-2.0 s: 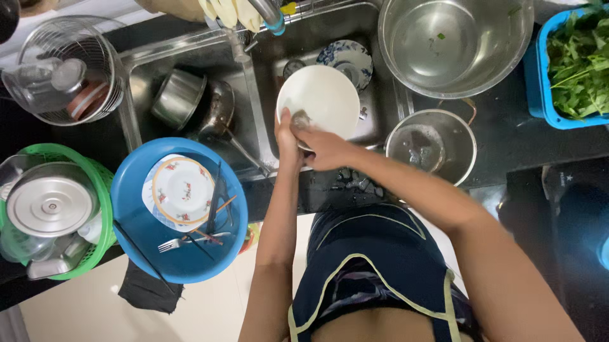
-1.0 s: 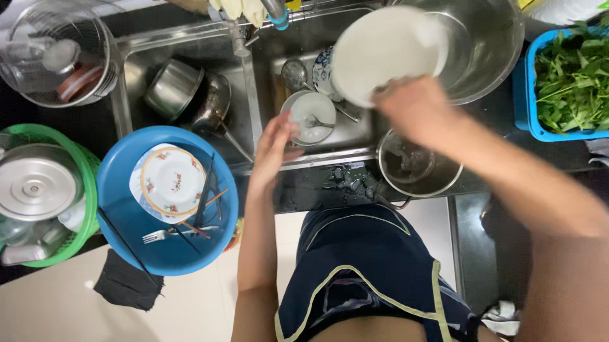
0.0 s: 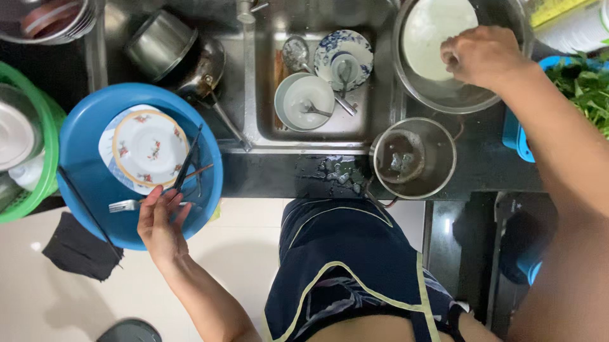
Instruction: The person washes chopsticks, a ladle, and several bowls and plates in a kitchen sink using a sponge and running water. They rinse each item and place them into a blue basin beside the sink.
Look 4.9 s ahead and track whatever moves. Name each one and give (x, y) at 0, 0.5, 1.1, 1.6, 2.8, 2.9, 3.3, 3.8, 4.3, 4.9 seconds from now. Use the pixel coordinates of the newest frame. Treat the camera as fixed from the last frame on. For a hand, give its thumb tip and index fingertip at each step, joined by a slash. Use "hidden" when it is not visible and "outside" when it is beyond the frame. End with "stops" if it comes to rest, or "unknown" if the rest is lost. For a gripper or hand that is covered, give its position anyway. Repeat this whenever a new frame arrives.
floral plate with orange rim: (150, 148) (150, 148) (151, 147) (146, 142) (323, 122) (313, 117) (312, 113) (321, 107) (326, 102) (349, 111)
worn brownish sponge: (451, 59) (405, 83) (327, 149) (327, 147) (321, 97) (319, 119) (326, 102) (323, 82) (333, 70) (345, 75)
left hand: (160, 199)/(159, 189) (141, 181)/(146, 182) (165, 165)/(126, 170) (148, 159)/(136, 160) (277, 105)/(296, 112) (270, 105)/(289, 105) (269, 99)/(285, 101) (280, 102)/(288, 99) (297, 89)/(294, 89) (301, 99)/(295, 89)
right hand: (453, 65)/(448, 60) (387, 98)/(386, 87) (317, 155)/(316, 146) (317, 154)/(316, 148) (320, 120)/(325, 95) (315, 136)/(319, 112) (316, 121)/(321, 99) (316, 92)/(329, 74) (320, 77)/(332, 69) (328, 89)/(340, 68)

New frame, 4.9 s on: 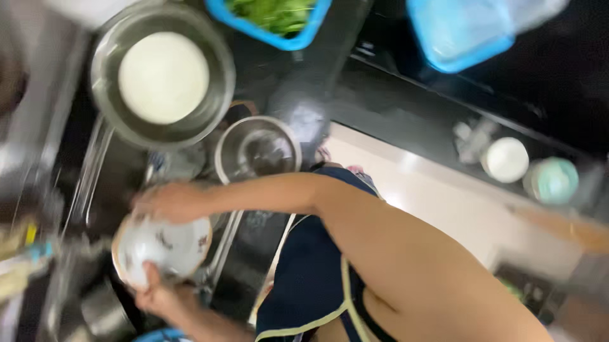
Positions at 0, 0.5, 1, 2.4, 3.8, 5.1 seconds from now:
floral plate with orange rim: (162, 246) (135, 208) (169, 243) (146, 236) (149, 187) (126, 208)
worn brownish sponge: (143, 201) (176, 176) hidden (130, 211) (165, 171) (159, 200)
left hand: (154, 264)/(146, 262) (174, 227)/(174, 226) (180, 239)/(178, 237) (147, 263)/(134, 267) outside outside
right hand: (156, 222)/(133, 209) (165, 203)/(176, 190) (138, 200)/(132, 202) (128, 236)/(116, 224) (139, 174)/(140, 177) (144, 206)/(140, 201)

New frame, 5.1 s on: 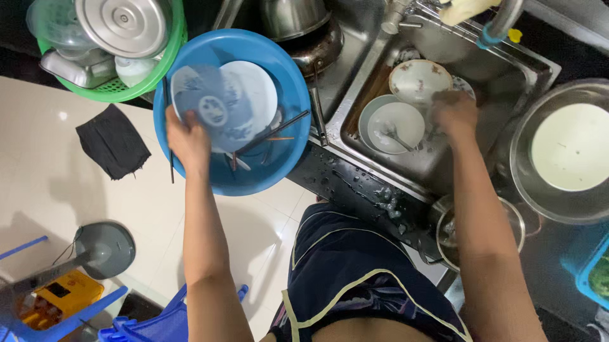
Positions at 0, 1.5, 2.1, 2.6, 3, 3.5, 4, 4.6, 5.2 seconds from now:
blue patterned squarish plate: (213, 108) (400, 133) (394, 124) (387, 127) (414, 83) (396, 122) (403, 101) (381, 108) (389, 115)
worn brownish sponge: (437, 112) (430, 110) (439, 114) (432, 95) (408, 128) (455, 108) (408, 144) hidden hidden
left hand: (189, 113)/(180, 104) (374, 106)/(382, 110) (375, 110)/(380, 104) (385, 109)/(377, 108) (391, 93)/(388, 84) (388, 102)/(383, 106) (389, 123)/(395, 119) (385, 116)/(389, 111) (397, 116)/(395, 112)
right hand: (439, 100)/(441, 95) (398, 129)/(417, 106) (422, 113)/(446, 98) (414, 99)/(427, 93) (413, 113)/(416, 117) (435, 101)/(449, 100) (436, 136)/(448, 120) (422, 129)/(401, 119) (471, 128)/(463, 103)

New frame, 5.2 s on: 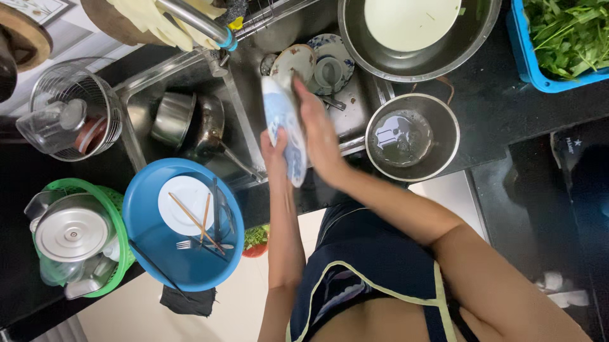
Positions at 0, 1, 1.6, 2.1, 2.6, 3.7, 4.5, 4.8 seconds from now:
blue patterned squarish plate: (285, 131) (295, 143) (274, 122) (298, 123) (291, 131) (293, 71) (266, 78) (266, 78)
worn brownish sponge: hidden (308, 104) (318, 120) (284, 135) (284, 150) hidden (293, 91) (282, 119)
left hand: (284, 131)/(283, 127) (271, 149)/(265, 137) (253, 138)/(248, 134) (262, 133)/(273, 125) (254, 140)/(266, 131) (190, 271)/(172, 275) (206, 255)/(201, 253) (211, 237)/(195, 232)
right hand: (306, 108)/(294, 92) (300, 119)/(292, 103) (311, 128)/(313, 107) (288, 154)/(271, 132) (303, 173)/(283, 157) (311, 88)/(306, 85) (294, 93)/(287, 91) (300, 120)/(277, 118)

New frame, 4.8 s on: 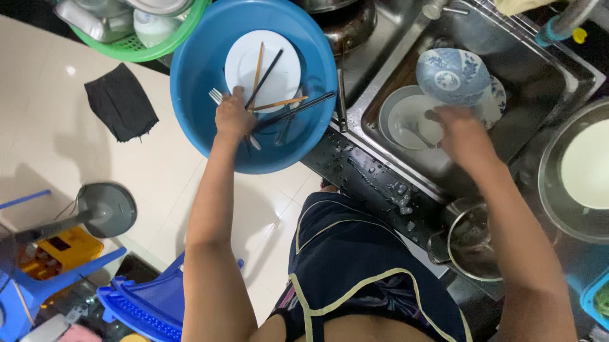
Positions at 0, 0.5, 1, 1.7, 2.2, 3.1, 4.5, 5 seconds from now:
bunch of black and wooden chopsticks: (261, 99) (264, 74) (296, 90) (334, 101) (466, 110) (426, 134) (416, 138) (413, 136)
worn brownish sponge: (435, 116) (419, 130) (362, 142) (339, 126) (459, 132) hidden hidden hidden
left hand: (250, 111)/(243, 91) (263, 100)/(261, 93) (285, 113)/(281, 102) (321, 123)/(319, 113) (376, 90)/(377, 99) (432, 120)/(432, 132) (416, 117)/(420, 125) (415, 112)/(420, 120)
right hand: (444, 134)/(434, 111) (427, 142)/(419, 123) (364, 140)/(356, 131) (325, 118)/(326, 102) (458, 108)/(461, 99) (431, 164)/(429, 139) (422, 169)/(419, 154) (413, 174)/(393, 156)

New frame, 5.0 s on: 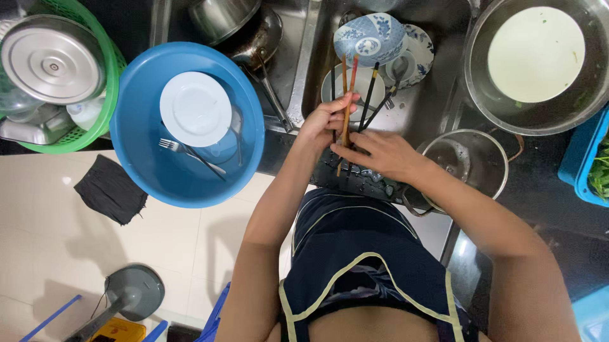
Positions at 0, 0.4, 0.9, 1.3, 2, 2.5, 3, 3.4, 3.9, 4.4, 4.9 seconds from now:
bunch of black and wooden chopsticks: (350, 119) (365, 118) (402, 95) (401, 95) (387, 97) (390, 102) (389, 99) (379, 101) (371, 120) (363, 118) (374, 135)
worn brownish sponge: hidden hidden (389, 115) (389, 117) (400, 113) (395, 114) (403, 104) (393, 106) (384, 96) (383, 108) (400, 90)
left hand: (346, 94)/(356, 98) (367, 102)/(378, 100) (313, 125)/(320, 129) (201, 169)/(209, 162) (360, 74)/(355, 82) (388, 83)/(395, 58) (376, 135)/(380, 128) (366, 126)/(372, 136) (367, 134)/(359, 147) (352, 131)/(360, 141) (365, 151)/(363, 164)
right hand: (362, 155)/(334, 148) (365, 150)/(348, 140) (401, 97)/(401, 97) (403, 92)/(403, 91) (402, 76)/(405, 73) (394, 82)/(394, 79) (406, 66)/(405, 69) (400, 74)/(395, 80) (372, 98)/(371, 97) (398, 91)/(405, 85) (393, 80)/(387, 88)

